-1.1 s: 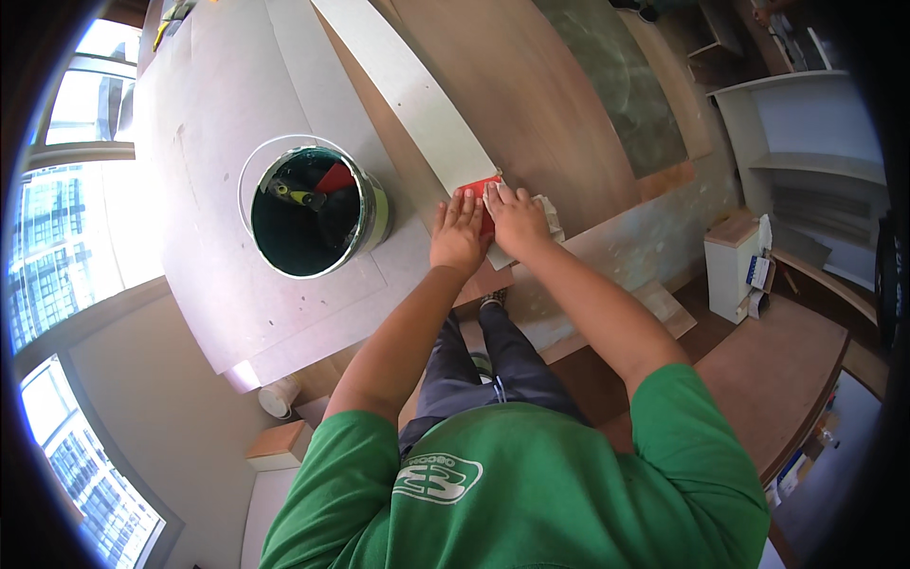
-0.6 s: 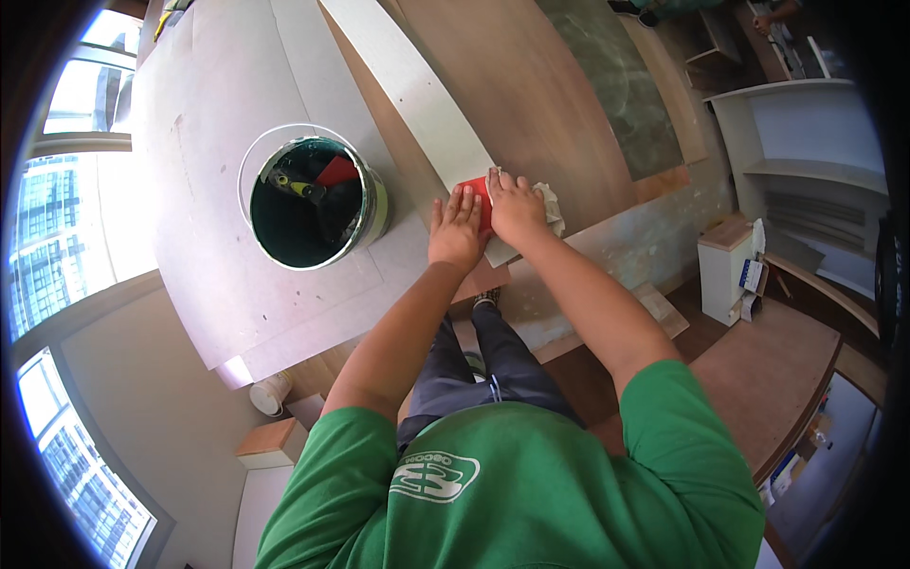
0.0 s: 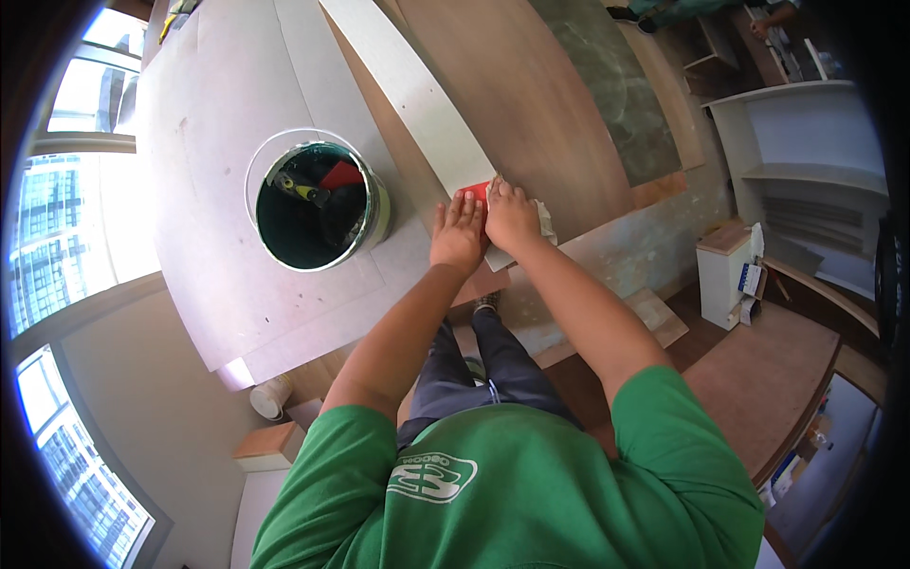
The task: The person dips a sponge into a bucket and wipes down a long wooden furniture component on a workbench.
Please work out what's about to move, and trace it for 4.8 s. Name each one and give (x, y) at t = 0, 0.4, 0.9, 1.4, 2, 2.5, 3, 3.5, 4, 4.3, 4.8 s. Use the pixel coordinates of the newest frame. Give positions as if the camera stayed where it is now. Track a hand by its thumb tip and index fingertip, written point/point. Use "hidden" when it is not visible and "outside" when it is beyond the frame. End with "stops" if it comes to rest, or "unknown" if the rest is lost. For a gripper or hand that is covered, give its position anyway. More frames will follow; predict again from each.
stained white rag: (542, 219) (541, 216) (538, 225) (542, 216) (537, 222) (537, 213) (553, 260) (540, 265) (548, 265) (564, 234) (487, 145)
right hand: (492, 203)/(498, 183) (492, 198)/(499, 176) (492, 212)/(497, 190) (494, 198)/(501, 174) (490, 209)/(498, 189) (493, 196)/(501, 178) (558, 241)/(549, 220) (561, 253)/(544, 225) (565, 251)/(548, 215) (579, 215)/(567, 185) (520, 198)/(524, 182)

